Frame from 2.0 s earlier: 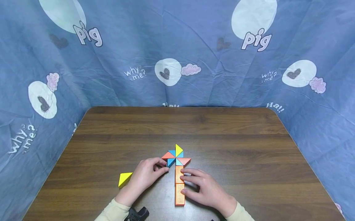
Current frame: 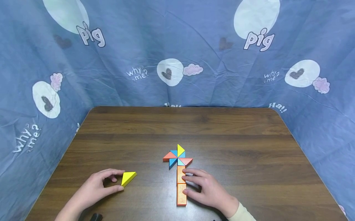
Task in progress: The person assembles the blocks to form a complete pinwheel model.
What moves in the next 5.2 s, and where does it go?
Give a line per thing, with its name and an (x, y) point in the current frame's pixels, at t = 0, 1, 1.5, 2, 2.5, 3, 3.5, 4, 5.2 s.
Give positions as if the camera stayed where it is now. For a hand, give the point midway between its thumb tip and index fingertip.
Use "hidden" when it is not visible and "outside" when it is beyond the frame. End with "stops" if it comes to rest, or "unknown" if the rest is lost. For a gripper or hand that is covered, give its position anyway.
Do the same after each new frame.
yellow triangular block: (128, 177) (152, 172) (166, 174) (171, 171) (172, 171) stops
left hand: (120, 178) (145, 176) (159, 177) (165, 175) (165, 176) (166, 175) (167, 175) (167, 176) (165, 172)

